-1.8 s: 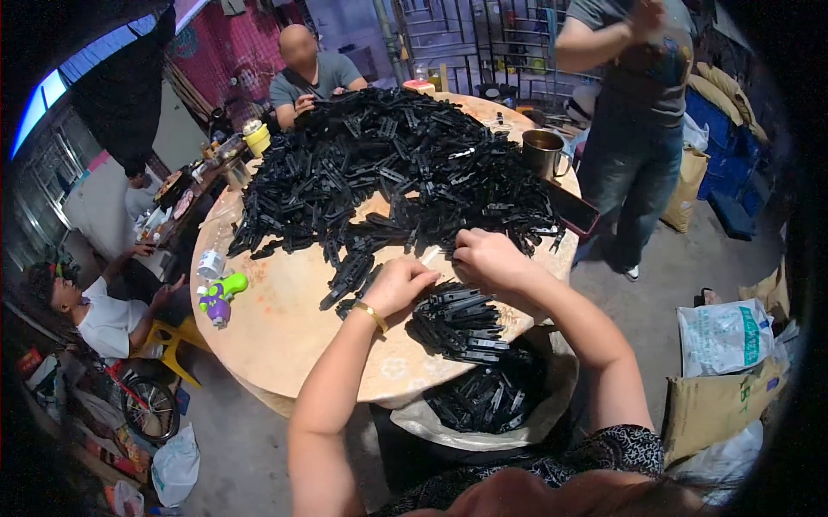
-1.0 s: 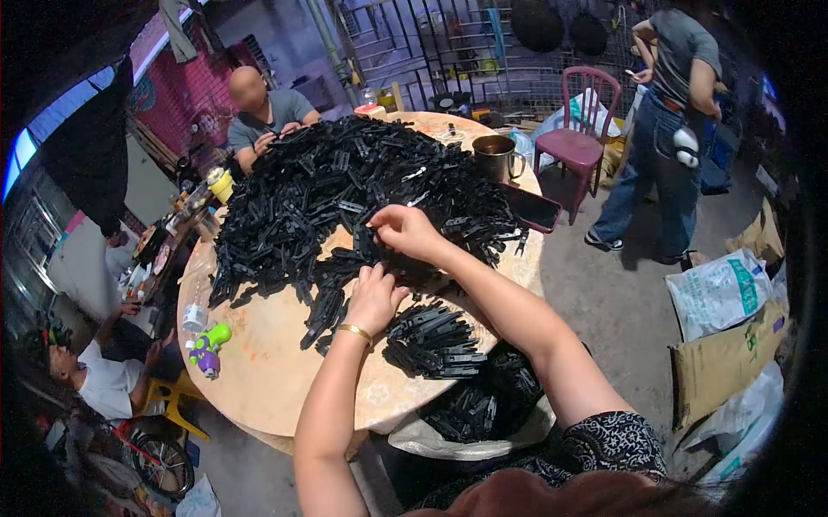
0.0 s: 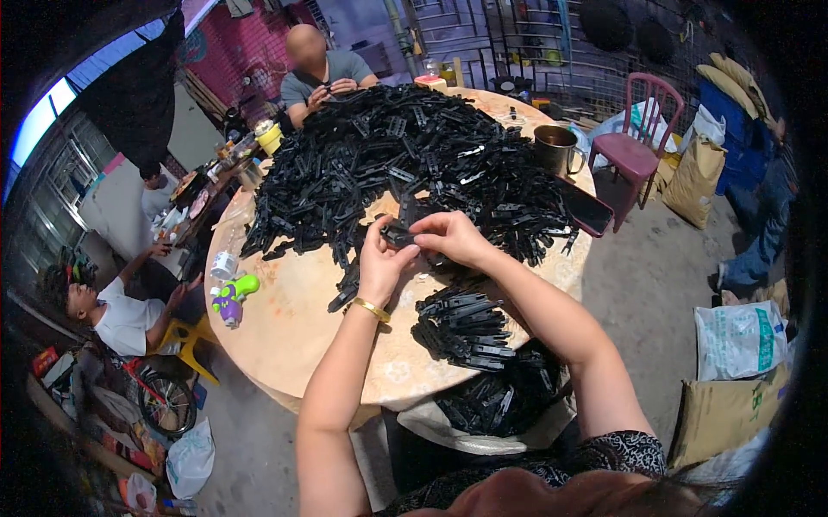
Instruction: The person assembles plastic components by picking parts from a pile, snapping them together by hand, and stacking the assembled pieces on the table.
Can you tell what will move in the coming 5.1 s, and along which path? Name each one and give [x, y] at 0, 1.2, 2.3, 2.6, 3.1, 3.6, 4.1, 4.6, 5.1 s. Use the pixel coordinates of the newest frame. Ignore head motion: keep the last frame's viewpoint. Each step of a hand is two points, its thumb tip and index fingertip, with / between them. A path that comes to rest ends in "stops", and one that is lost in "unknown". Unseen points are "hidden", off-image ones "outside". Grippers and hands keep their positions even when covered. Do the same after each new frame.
black plastic clip: hidden hidden [394, 276] [404, 248] [406, 248] [409, 245] [411, 245] [446, 290] hidden
left hand: [414, 247]/[391, 221] [404, 249]/[402, 233] [393, 282]/[383, 273] [402, 250]/[403, 247] [401, 245]/[404, 235] [406, 256]/[404, 240] [407, 256]/[405, 239] [438, 295]/[439, 287] [381, 304]/[366, 290]
right hand: [416, 239]/[411, 232] [418, 251]/[421, 232] [413, 256]/[411, 242] [414, 241]/[409, 230] [412, 251]/[407, 237] [421, 256]/[416, 235] [422, 258]/[415, 230] [483, 281]/[467, 266] [423, 239]/[414, 226]

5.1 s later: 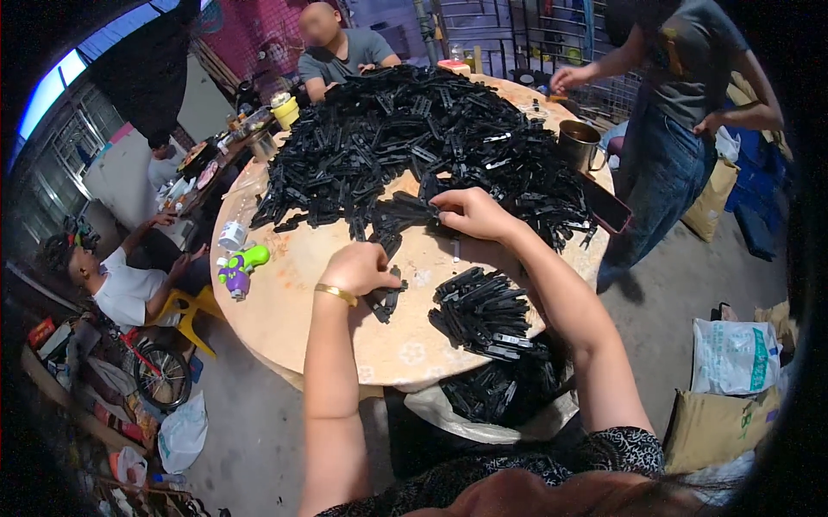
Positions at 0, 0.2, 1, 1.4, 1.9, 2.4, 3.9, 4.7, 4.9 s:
black plastic clip: [395, 277] [399, 270] [423, 220] [417, 224] [434, 223] [440, 221] hidden hidden hidden
black plastic clip: hidden hidden hidden hidden hidden hidden [400, 212] [431, 215] [427, 221]
left hand: [397, 282]/[382, 268] [403, 285]/[393, 270] [414, 214]/[429, 208] [423, 231]/[424, 220] [425, 236]/[427, 216] [429, 234]/[433, 212] [408, 219]/[408, 203] [424, 222]/[425, 202] [426, 231]/[424, 210]
right hand: [445, 220]/[436, 206] [444, 222]/[433, 202] [436, 222]/[433, 210] [434, 231]/[431, 217] [443, 239]/[438, 211] [443, 236]/[441, 212] [437, 213]/[425, 202] [435, 221]/[437, 192] [437, 239]/[433, 210]

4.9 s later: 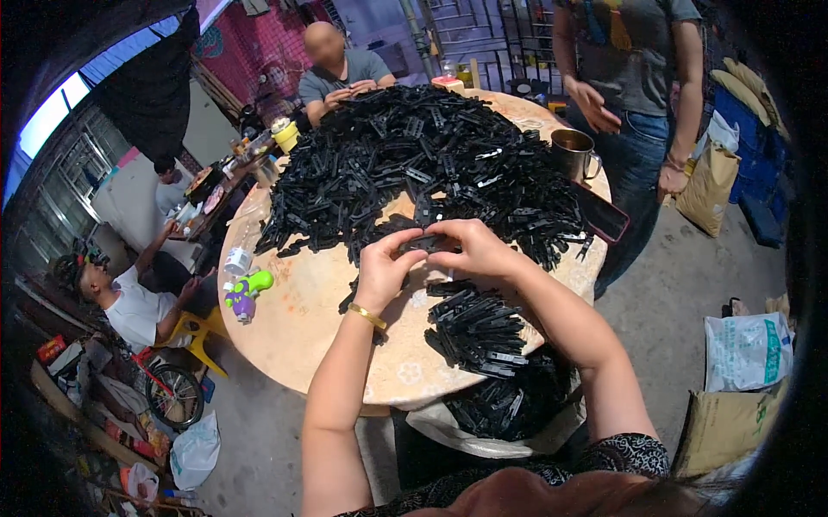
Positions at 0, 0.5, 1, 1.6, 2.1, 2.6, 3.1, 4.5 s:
black plastic clip: [424, 242] [431, 243] [441, 252] [444, 286] hidden hidden hidden hidden
black plastic clip: hidden hidden hidden [401, 274] [392, 235] [422, 244] [429, 242] [447, 284]
left hand: [421, 252]/[419, 232] [420, 253]/[421, 233] [434, 265]/[436, 247] [402, 288]/[392, 270] [404, 246]/[397, 231] [409, 241]/[413, 229] [424, 252]/[426, 234] [427, 277]/[424, 268]
right hand: [432, 260]/[428, 231] [434, 256]/[434, 234] [448, 223]/[441, 213] [445, 262]/[446, 254] [430, 238]/[422, 228] [430, 243]/[422, 235] [434, 250]/[432, 237] [465, 251]/[467, 247]

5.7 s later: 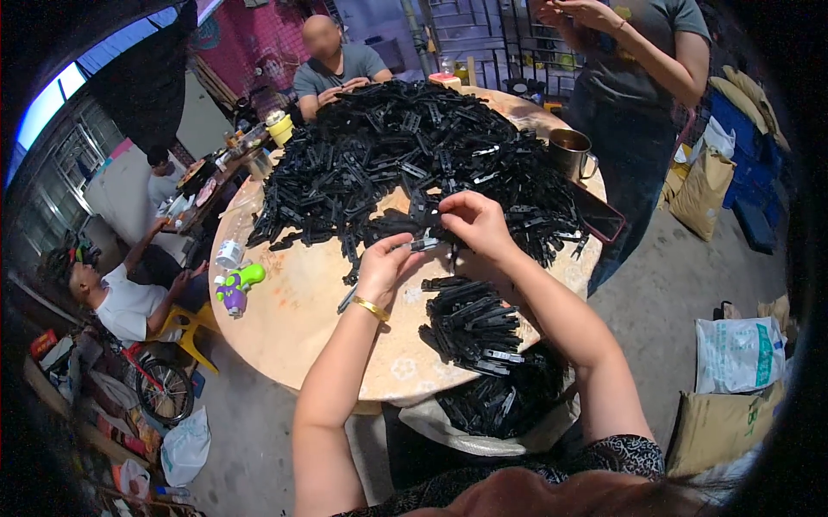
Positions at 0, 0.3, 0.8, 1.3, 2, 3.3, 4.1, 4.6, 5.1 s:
black plastic clip: hidden hidden hidden hidden hidden [413, 244] [426, 238] [420, 247] [432, 245]
small black plastic insert: [437, 216] [427, 231] hidden hidden hidden hidden hidden hidden hidden
left hand: [409, 247]/[412, 237] [412, 243]/[412, 229] [418, 250]/[414, 227] [422, 253]/[419, 234] [410, 244]/[412, 235] [406, 238]/[406, 239] [419, 250]/[414, 234] [419, 252]/[419, 234] [435, 258]/[429, 236]
right hand: [442, 219]/[439, 208] [432, 239]/[428, 227] [432, 250]/[427, 223] [437, 256]/[433, 233] [449, 252]/[441, 230] [432, 246]/[428, 235] [429, 255]/[426, 221] [430, 256]/[431, 238] [443, 255]/[440, 240]

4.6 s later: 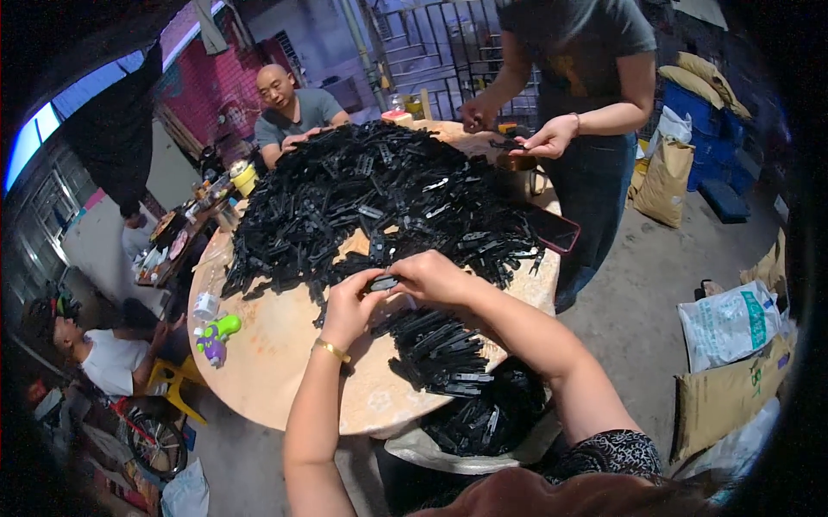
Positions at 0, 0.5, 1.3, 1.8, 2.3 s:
black plastic clip: [384, 283] [396, 280] [399, 271] [424, 309] [407, 318]
left hand: [382, 289]/[379, 272] [397, 293]/[390, 272] [395, 284]/[381, 268] [411, 309]/[407, 307] [365, 271]/[365, 262]
right hand: [393, 292]/[392, 274] [404, 288]/[401, 275] [360, 183]/[356, 160] [418, 270]/[423, 260] [406, 244]/[406, 226]

